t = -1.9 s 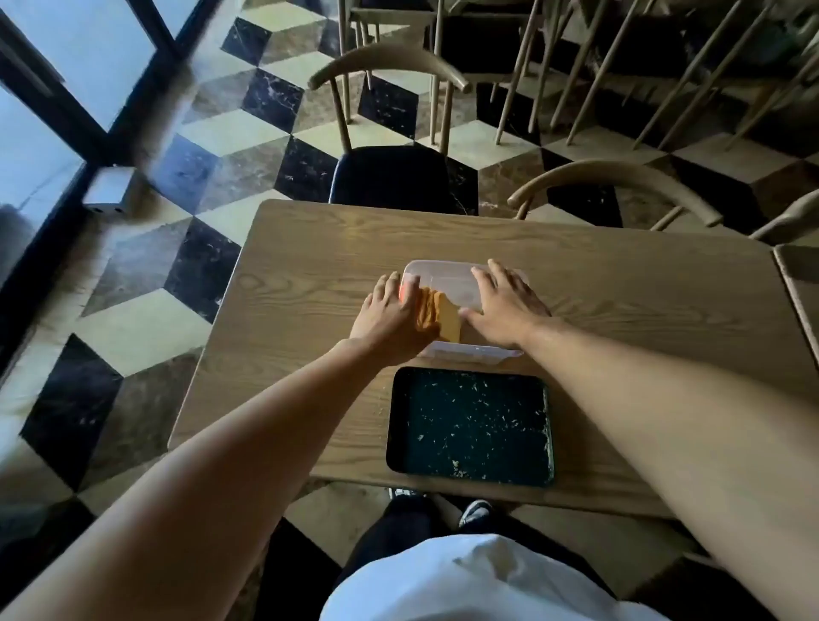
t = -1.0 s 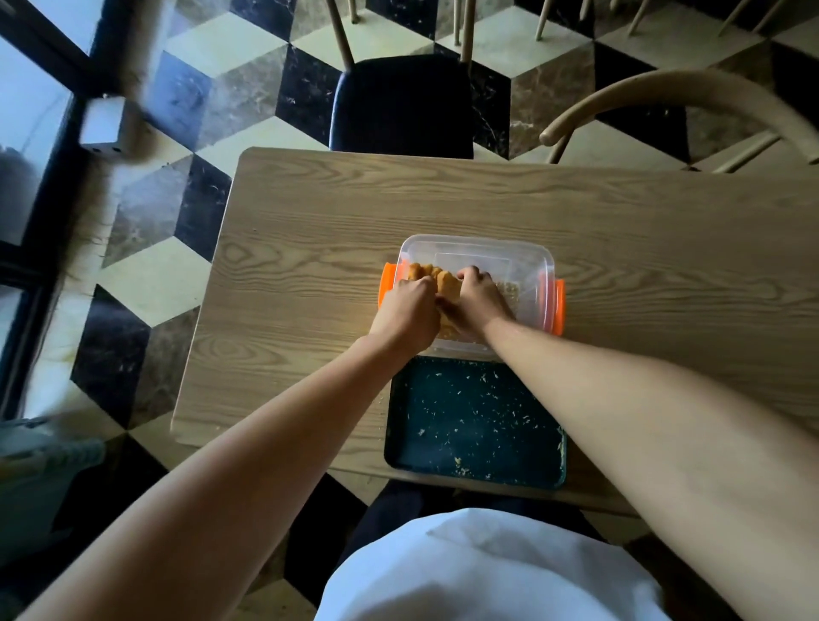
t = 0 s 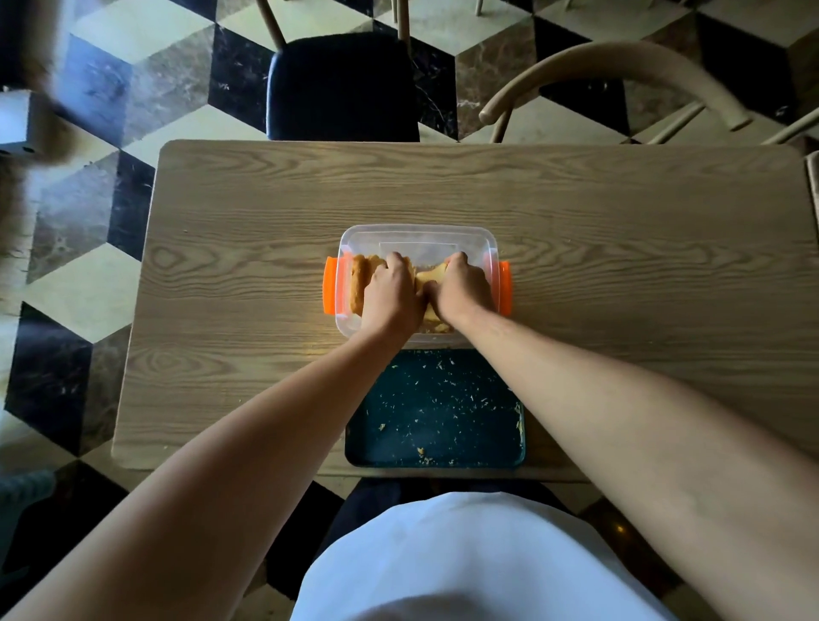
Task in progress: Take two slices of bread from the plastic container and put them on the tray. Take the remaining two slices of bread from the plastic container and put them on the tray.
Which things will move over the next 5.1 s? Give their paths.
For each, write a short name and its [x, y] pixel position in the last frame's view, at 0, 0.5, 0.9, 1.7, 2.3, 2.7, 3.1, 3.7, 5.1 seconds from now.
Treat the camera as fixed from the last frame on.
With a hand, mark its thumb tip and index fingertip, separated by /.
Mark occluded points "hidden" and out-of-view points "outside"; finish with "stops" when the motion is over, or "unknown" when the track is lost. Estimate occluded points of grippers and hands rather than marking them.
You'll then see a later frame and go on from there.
pale bread slice: [435, 287] [433, 289] [431, 275] [479, 403] [477, 386] [476, 383] [472, 388] stops
pale bread slice: [408, 279] [407, 280] [403, 264] [390, 414] [396, 386] stops
pale bread slice: [374, 271] [374, 271] [374, 271] [374, 271] [374, 271] [374, 271] [374, 271] [387, 283] [414, 290]
brown crust bread slice: [358, 284] [358, 284] [358, 284] [358, 284] [358, 284] [358, 284] [358, 284] [360, 278] [388, 274]
left hand: [420, 290]/[400, 272] [398, 281]/[400, 277] [392, 272]/[393, 267] [377, 416]/[375, 399] [390, 386]/[385, 376] [389, 392]/[366, 363] [376, 379]/[370, 356] [374, 286]/[378, 271] [384, 278]/[383, 289]
right hand: [430, 281]/[450, 268] [443, 282]/[444, 284] [425, 273]/[437, 273] [492, 401]/[491, 385] [483, 375]/[489, 372] [491, 381]/[508, 365] [470, 375]/[473, 364] [367, 277]/[394, 271] [414, 288]/[422, 287]

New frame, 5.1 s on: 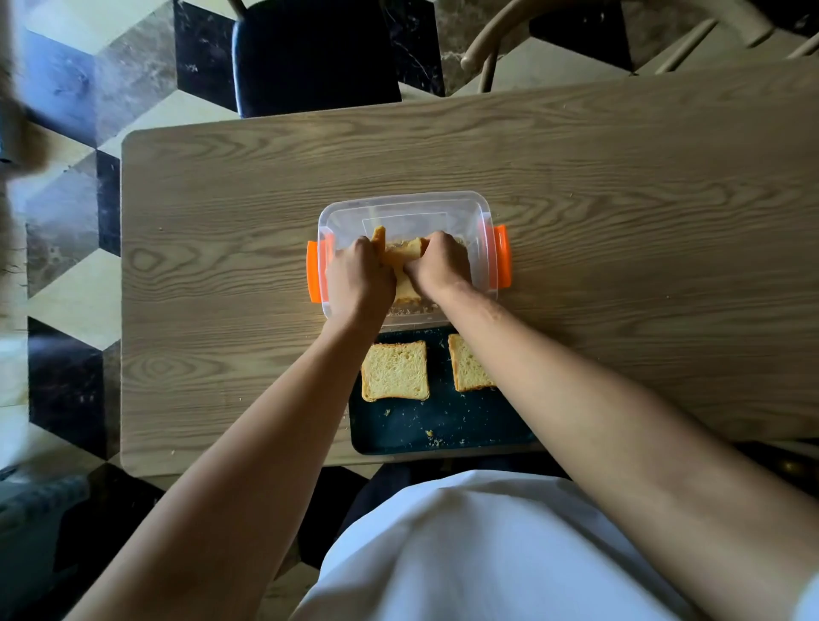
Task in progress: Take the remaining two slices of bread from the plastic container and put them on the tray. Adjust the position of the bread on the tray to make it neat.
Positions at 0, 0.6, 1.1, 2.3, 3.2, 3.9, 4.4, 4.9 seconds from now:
pale bread slice: [394, 371] [394, 371] [394, 371] [392, 363] [386, 357] stops
pale bread slice: [407, 266] [485, 330] [477, 405] [486, 410] stops
brown crust bread slice: [377, 252] [356, 333] [388, 406] [392, 410] [392, 410] [383, 405] [384, 409] [391, 420]
left hand: [373, 258]/[372, 270] [344, 354]/[345, 340] [380, 417]/[376, 403] [368, 367]/[364, 347] [374, 384]/[362, 336] [345, 399]/[337, 380] [357, 417]/[356, 397] [365, 427]/[369, 435]
right hand: [406, 265]/[415, 262] [506, 323]/[520, 293] [489, 399]/[502, 374] [410, 362]/[423, 353] [392, 364]/[407, 343] [421, 389]/[419, 370] [413, 410]/[415, 390] [418, 415]/[424, 398]

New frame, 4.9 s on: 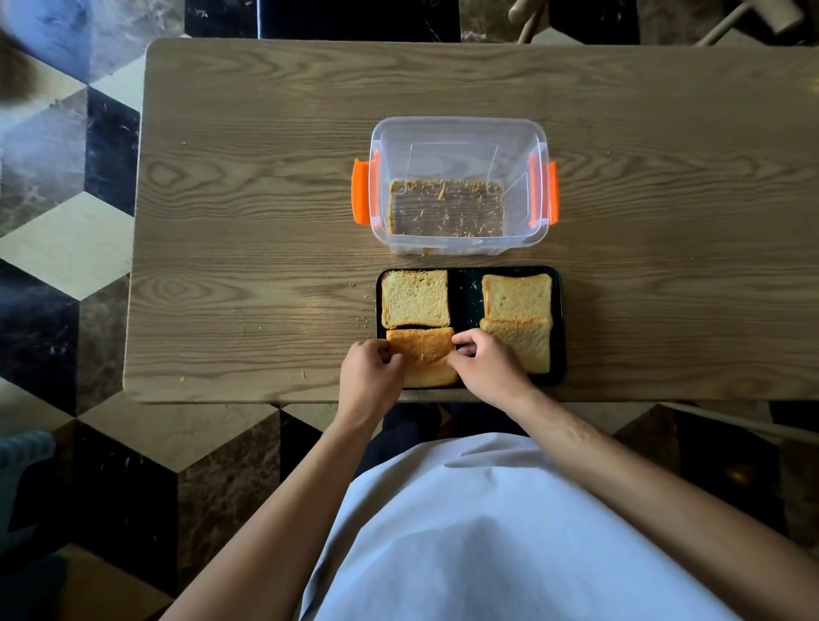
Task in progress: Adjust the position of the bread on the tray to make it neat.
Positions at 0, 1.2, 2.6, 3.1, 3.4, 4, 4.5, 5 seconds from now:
pale bread slice: [521, 346] [521, 346] [538, 335] [538, 337] [541, 345] [545, 351] [551, 351] [547, 376]
left hand: [395, 359]/[397, 369] [411, 358]/[410, 314] [509, 300]/[497, 292] [489, 338]/[486, 344] [493, 350]/[497, 355] [500, 354]/[500, 362] [502, 355]/[503, 361] [462, 336]/[439, 286]
right hand: [448, 352]/[451, 339] [442, 340]/[455, 312] [530, 312]/[538, 304] [548, 335]/[552, 332] [551, 343]/[553, 338] [545, 348]/[551, 346] [547, 347]/[560, 338] [495, 329]/[515, 278]

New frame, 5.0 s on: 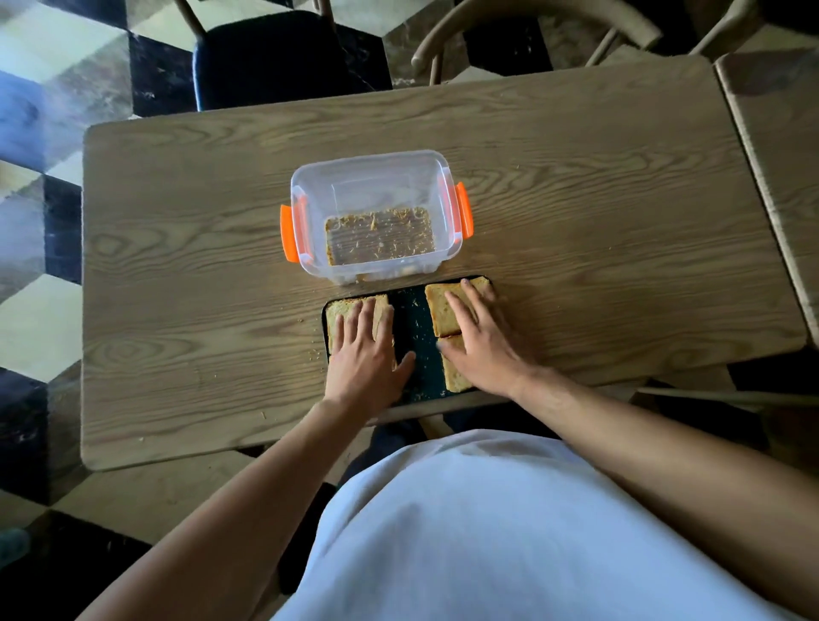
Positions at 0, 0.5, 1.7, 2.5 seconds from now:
left hand: [410, 350]/[383, 307] [404, 350]/[373, 305] [440, 366]/[431, 323] [393, 375]/[390, 337]
right hand: [439, 339]/[451, 288] [436, 330]/[450, 285] [476, 349]/[480, 308] [424, 362]/[414, 327]

